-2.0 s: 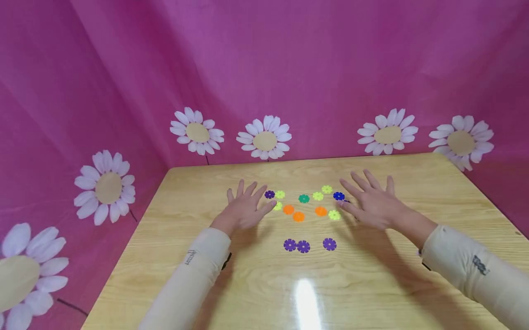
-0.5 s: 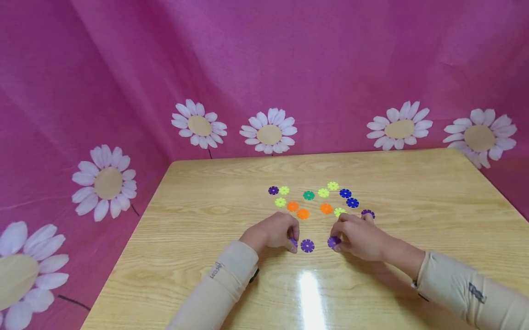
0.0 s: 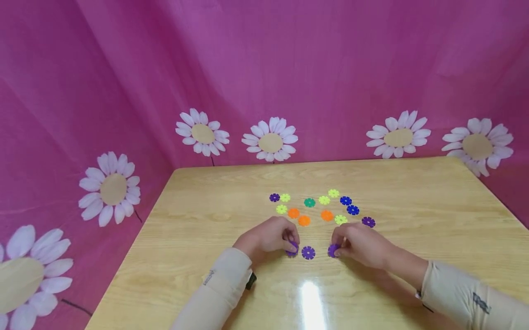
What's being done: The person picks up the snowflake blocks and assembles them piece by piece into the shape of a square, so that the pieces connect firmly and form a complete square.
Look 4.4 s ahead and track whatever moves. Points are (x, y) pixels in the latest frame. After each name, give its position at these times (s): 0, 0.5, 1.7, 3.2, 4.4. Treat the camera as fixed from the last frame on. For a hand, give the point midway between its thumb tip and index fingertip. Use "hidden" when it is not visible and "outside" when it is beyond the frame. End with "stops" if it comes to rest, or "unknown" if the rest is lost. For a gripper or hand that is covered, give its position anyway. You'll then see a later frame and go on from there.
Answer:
purple snowflake block: (292, 250) (302, 242) (310, 236) (313, 236) hidden
purple snowflake block: (333, 250) (331, 243) (321, 233) (322, 232) (313, 233)
left hand: (299, 245) (305, 233) (311, 226) (320, 231) (312, 227)
right hand: (335, 247) (332, 240) (326, 234) (323, 234) (311, 249)

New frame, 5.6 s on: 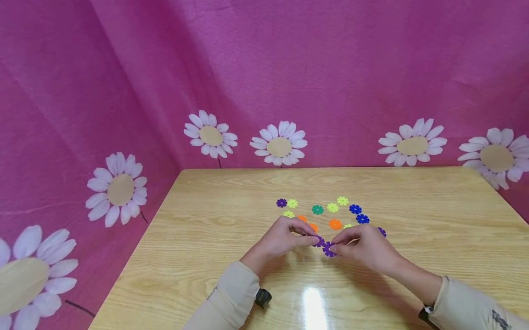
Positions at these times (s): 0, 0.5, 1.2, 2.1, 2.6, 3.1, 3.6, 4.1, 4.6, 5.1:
purple snowflake block: (320, 242) (320, 242) (321, 243) (321, 242) (321, 243) (319, 249) (315, 251) (310, 251) stops
right hand: (333, 244) (336, 241) (335, 239) (332, 237) (331, 239) (333, 240) (329, 241) (364, 230) (375, 230) (378, 231)

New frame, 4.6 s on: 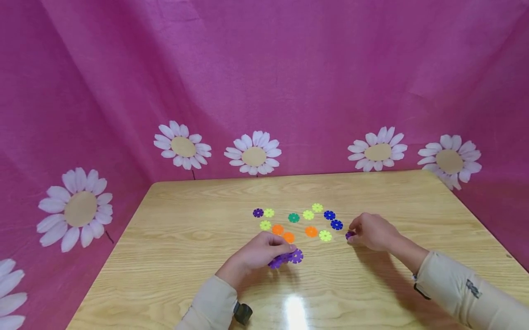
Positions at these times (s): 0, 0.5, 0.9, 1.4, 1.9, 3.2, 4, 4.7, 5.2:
purple snowflake block: (350, 236) (351, 237) (347, 238) (327, 243) (317, 247) (313, 251) (312, 247) (310, 251) (307, 250)
left hand: (296, 248) (296, 248) (296, 247) (297, 245) (299, 248) (303, 247) (304, 240) (310, 246) (305, 246)
right hand: (348, 234) (351, 235) (347, 233) (332, 238) (321, 243) (316, 250) (315, 245) (312, 248) (342, 227)

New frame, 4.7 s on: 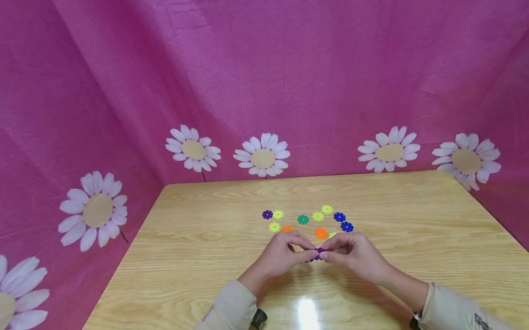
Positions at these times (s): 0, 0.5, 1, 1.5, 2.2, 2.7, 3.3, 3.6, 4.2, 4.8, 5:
blue snowflake block: (346, 226) (346, 226) (347, 226) (346, 225) (346, 230) (338, 244) (329, 253) (329, 253) (326, 253) stops
right hand: (321, 250) (352, 229) (347, 223) (346, 224) (348, 226) (341, 240) (333, 248) (332, 247) (329, 246) (325, 246) (324, 246)

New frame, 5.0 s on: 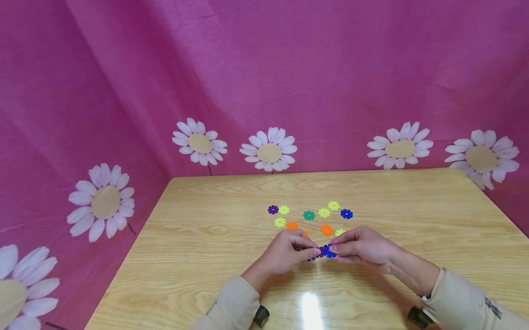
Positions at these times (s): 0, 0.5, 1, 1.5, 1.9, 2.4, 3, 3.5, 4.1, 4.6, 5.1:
purple snowflake block: hidden (295, 268) (295, 282) (294, 283) (291, 282) (290, 280) (290, 279) (288, 279) (290, 278) (292, 279) (298, 282)
purple snowflake block: hidden (304, 261) (303, 272) (301, 272) (298, 271) (297, 270) (297, 269) (295, 268) (296, 268) (299, 269) (302, 271)
purple snowflake block: (312, 258) (314, 256) (311, 264) (308, 264) (304, 262) (303, 261) (303, 260) (302, 259) (303, 259) stops
purple snowflake block: (321, 252) (322, 251) (318, 256) (314, 254) (310, 252) stops
blue snowflake block: (329, 251) (332, 248) (326, 249) (322, 247) (317, 244) stops
yellow-green snowflake block: (340, 232) (340, 232) (340, 232) (340, 232) (340, 232) (341, 235) (341, 235) (336, 238) (331, 244) (327, 245) (324, 243)
left hand: (321, 247) (321, 234) (321, 245) (317, 243) (313, 241) (310, 239) (309, 239) (309, 238) (310, 239) stops
right hand: (330, 243) (332, 241) (326, 240) (332, 231) (347, 229) (341, 233) (342, 232) (338, 235) (334, 244) (330, 246) (326, 244)

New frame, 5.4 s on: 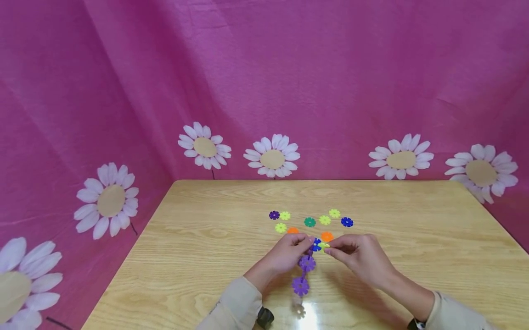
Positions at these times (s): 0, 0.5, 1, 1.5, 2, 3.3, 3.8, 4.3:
purple snowflake block: (300, 286) (322, 302) (337, 309) (328, 308) (326, 309) (322, 306) stops
purple snowflake block: (304, 275) (320, 288) (330, 296) (322, 295) (321, 296) (318, 292) stops
purple snowflake block: (308, 264) (317, 275) (324, 283) (317, 282) (316, 282) (314, 279) stops
purple snowflake block: (311, 254) (316, 264) (318, 272) (313, 272) (313, 272) (310, 269) stops
blue snowflake block: (317, 245) (314, 253) (312, 262) (309, 263) (310, 263) (307, 260) stops
yellow-green snowflake block: (324, 246) (323, 251) (321, 257) (320, 257) (322, 258) (319, 254) stops
blue snowflake block: (347, 222) (347, 222) (347, 222) (347, 222) (347, 222) (344, 224) (340, 237) (337, 248)
left hand: (313, 242) (316, 244) (324, 250) (322, 253) (323, 253) (320, 251) stops
right hand: (326, 247) (326, 250) (324, 253) (330, 248) (353, 223) (345, 220) (343, 233) (341, 242)

